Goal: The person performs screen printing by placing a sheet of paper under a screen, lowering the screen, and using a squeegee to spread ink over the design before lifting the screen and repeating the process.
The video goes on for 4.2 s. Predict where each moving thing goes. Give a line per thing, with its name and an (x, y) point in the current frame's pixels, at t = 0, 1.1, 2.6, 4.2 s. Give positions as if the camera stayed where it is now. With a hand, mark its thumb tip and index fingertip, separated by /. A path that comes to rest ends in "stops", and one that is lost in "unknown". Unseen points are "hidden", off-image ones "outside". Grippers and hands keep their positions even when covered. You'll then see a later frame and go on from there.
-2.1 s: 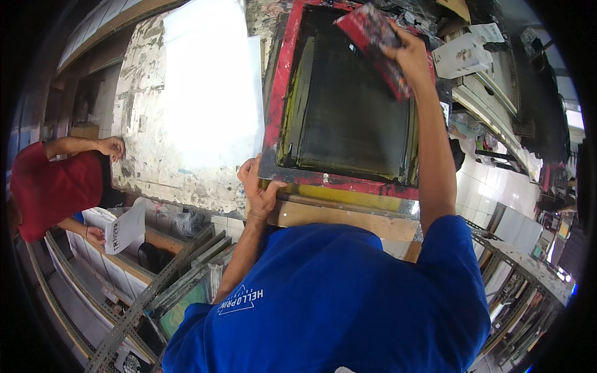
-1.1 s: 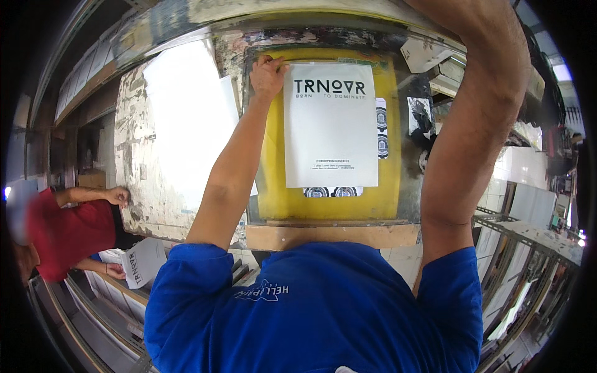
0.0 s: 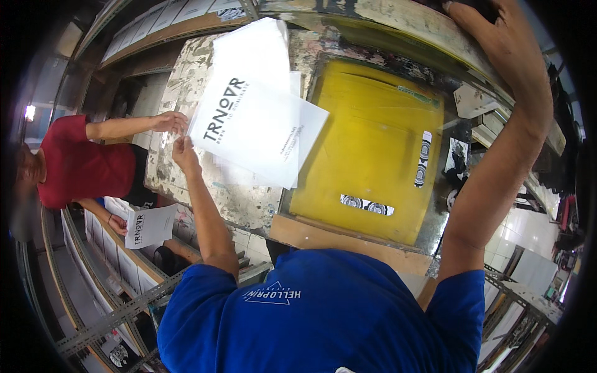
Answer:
red screen printing frame: (392, 28) (423, 60) (376, 138) (374, 136)
red ink-stained squeegee: (466, 7) hidden (380, 189) (400, 89)
white sheet with TRNOVR print: (258, 131) (156, 212) stops
left hand: (187, 137)/(187, 137) (383, 172)/(394, 154) (314, 206)/(293, 173) (314, 210)/(292, 181)
right hand: (449, 8)/outside (458, 11)/outside (368, 189)/(365, 162) (405, 91)/(405, 63)

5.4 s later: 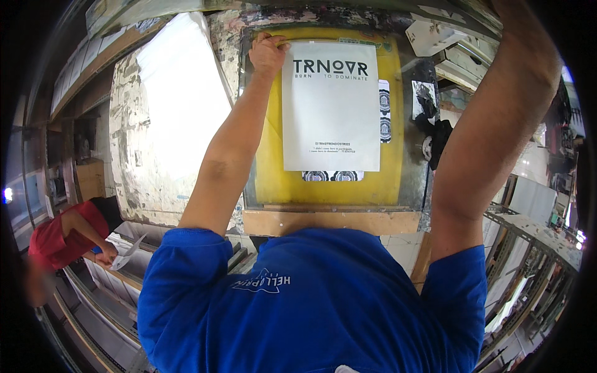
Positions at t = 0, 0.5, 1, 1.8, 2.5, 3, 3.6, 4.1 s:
red screen printing frame: hidden hidden hidden outside outside (319, 3) (314, 11) (303, 15)
white sheet with TRNOVR print: (331, 105) (320, 105) (193, 148) (105, 247) stops
white sheet with TRNOVR print: hidden hidden hidden (183, 102) (313, 90) (331, 105) (330, 109) (328, 116)
left hand: (286, 45)/(282, 37) (254, 41)/(252, 38) (143, 167)/(144, 167) (229, 118)/(225, 120) (339, 141)/(341, 113) (352, 159)/(358, 132) unknown

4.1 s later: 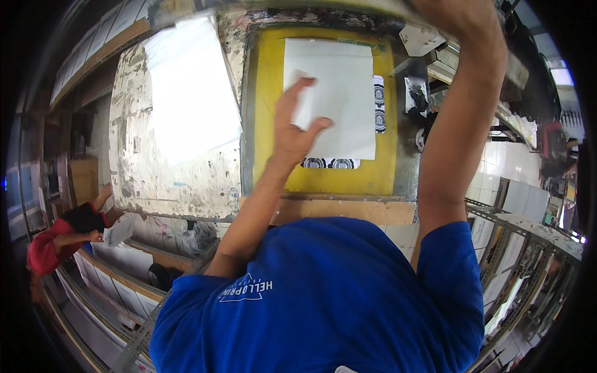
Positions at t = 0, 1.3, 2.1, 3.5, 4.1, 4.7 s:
red screen printing frame: (317, 5) (322, 92) (326, 89) outside outside outside
red ink-stained squeegee: hidden (336, 38) (339, 96) hidden outside outside
white sheet with TRNOVR print: (330, 99) hidden hidden (323, 77) (176, 135) (96, 199)
left hand: (335, 125)/(307, 79) (280, 183)/(254, 158) (276, 178)/(247, 155) (262, 42)/(258, 41) (127, 168)/(126, 170) (227, 110)/(222, 110)
right hand: outside (330, 44)/(317, 19) (336, 99)/(316, 80) outside outside outside

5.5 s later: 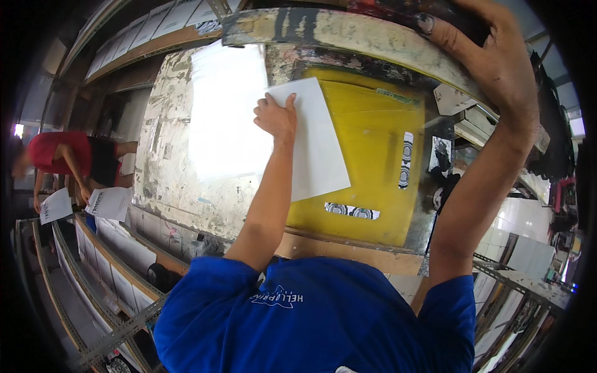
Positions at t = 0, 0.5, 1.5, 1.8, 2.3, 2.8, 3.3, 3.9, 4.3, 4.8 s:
red screen printing frame: (354, 37) (374, 42) (391, 67) (378, 72) (363, 115) (357, 143) (355, 138) (357, 139) (357, 142) (355, 125)
red ink-stained squeegee: (438, 17) hidden hidden hidden (416, 105) (363, 200) (366, 139) (378, 67) (378, 95) (399, 134)
white sheet with TRNOVR print: (306, 140) (302, 138) (359, 148) (359, 149) (363, 185) stops
left hand: (290, 98)/(274, 97) (321, 152)/(315, 131) (386, 199)/(394, 171) (386, 201)/(395, 175) (297, 169)/(249, 112) (301, 215)/(279, 185) (300, 219)/(282, 192) (302, 221)/(281, 193) (300, 220)/(276, 193) (263, 150)/(227, 126)
right hand: (411, 29)/outside (416, 33)/(425, 4) (419, 35)/(426, 13) (406, 18)/(424, 5) (417, 118)/(417, 73) (353, 199)/(344, 173) (363, 146)/(354, 118) (369, 68)/(361, 50) (381, 92)/(382, 67) (406, 149)/(393, 98)

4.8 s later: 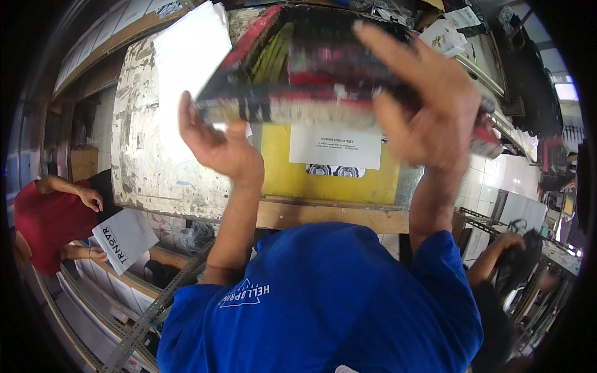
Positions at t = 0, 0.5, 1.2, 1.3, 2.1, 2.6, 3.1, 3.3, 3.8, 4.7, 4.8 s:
red screen printing frame: (326, 70) outside outside outside outside outside outside outside (367, 6) (328, 102) (328, 102)
red ink-stained squeegee: (378, 73) (399, 19) outside outside outside hidden hidden hidden hidden (341, 140) (342, 146)
white sheet with TRNOVR print: (335, 145) (335, 107) (301, 94) (266, 98) (128, 249) stops
white sheet with TRNOVR print: hidden hidden hidden hidden (196, 89) (258, 99) (333, 100) (336, 104) (336, 106) hidden hidden
left hand: (228, 113)/(189, 96) (294, 50)/(289, 42) (221, 67)/(220, 68) (191, 87)/(190, 88) (237, 122)/(231, 120) (282, 137)/(274, 117) (353, 148)/(362, 130) (354, 155)/(364, 136) (354, 160)/(363, 140) (277, 178)/(241, 142) (279, 183)/(252, 153)
right hand: (387, 90)/(366, 33) outside unknown

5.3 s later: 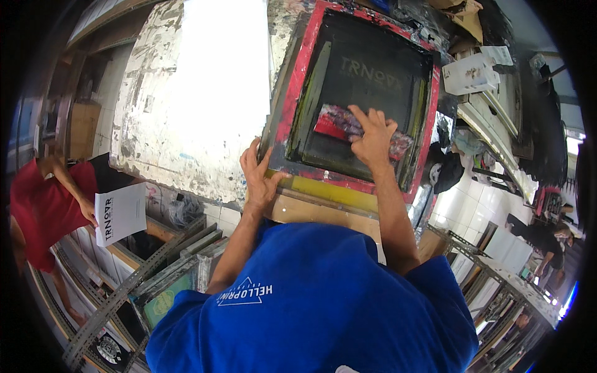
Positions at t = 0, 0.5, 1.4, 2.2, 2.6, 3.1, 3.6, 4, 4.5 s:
red screen printing frame: (359, 103) (357, 103) (367, 100) (464, 27) (470, 29) outside (419, 8) (421, 5) (423, 1)
red ink-stained squeegee: (364, 133) (381, 52) (381, 141) (496, 20) (497, 18) outside outside outside outside
white sheet with TRNOVR print: hidden hidden hidden (358, 113) (363, 109) (294, 87) (188, 112) (136, 159) (136, 159)
left hand: (289, 175)/(273, 148) (289, 179)/(272, 151) (288, 169)/(267, 140) (334, 42)/(327, 33) (336, 39)/(334, 36) (204, 76)/(204, 75) (134, 128)/(126, 133) (266, 98)/(260, 96) (266, 88)/(265, 88)
right hand: (355, 138)/(352, 107) (374, 55)/(369, 28) (371, 144)/(362, 118) (487, 10)/outside outside unknown

